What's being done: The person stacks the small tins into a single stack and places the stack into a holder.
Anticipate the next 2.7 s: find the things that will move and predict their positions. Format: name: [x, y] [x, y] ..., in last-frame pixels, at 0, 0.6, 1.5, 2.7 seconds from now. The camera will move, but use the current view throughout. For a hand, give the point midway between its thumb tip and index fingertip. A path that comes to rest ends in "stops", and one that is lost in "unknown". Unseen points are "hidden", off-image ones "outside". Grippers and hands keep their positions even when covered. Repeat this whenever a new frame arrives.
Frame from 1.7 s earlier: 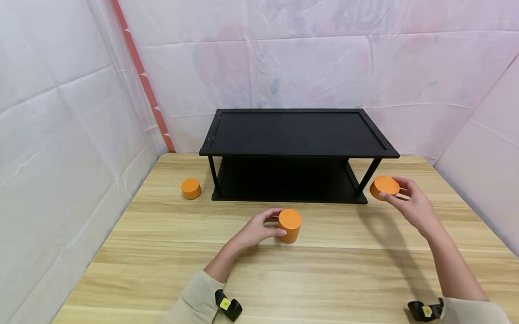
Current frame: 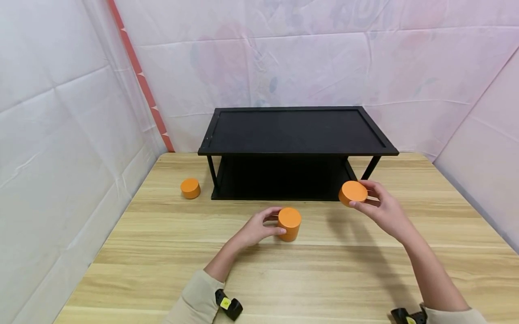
small round orange tin: [353, 193] [341, 197] [327, 200] hidden
right hand: [362, 193] [349, 197] [334, 201] unknown

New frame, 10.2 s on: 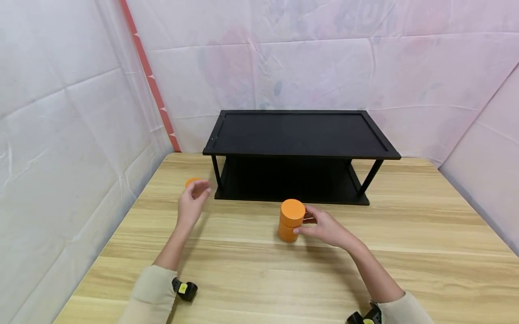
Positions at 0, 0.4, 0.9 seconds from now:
left hand: [213, 186] [198, 180] unknown

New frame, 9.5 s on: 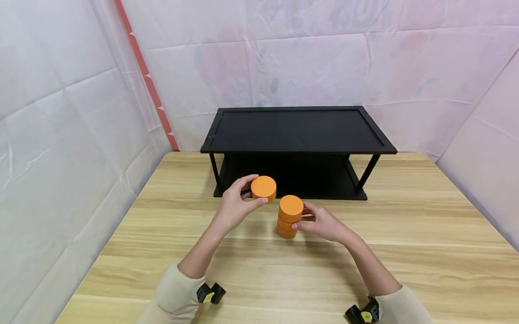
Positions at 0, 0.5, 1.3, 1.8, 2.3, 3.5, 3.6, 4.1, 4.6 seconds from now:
small round orange tin: [264, 189] [271, 189] [280, 190] [285, 193] [290, 195] stops
left hand: [267, 188] [273, 188] [284, 189] [290, 191] [295, 193] stops

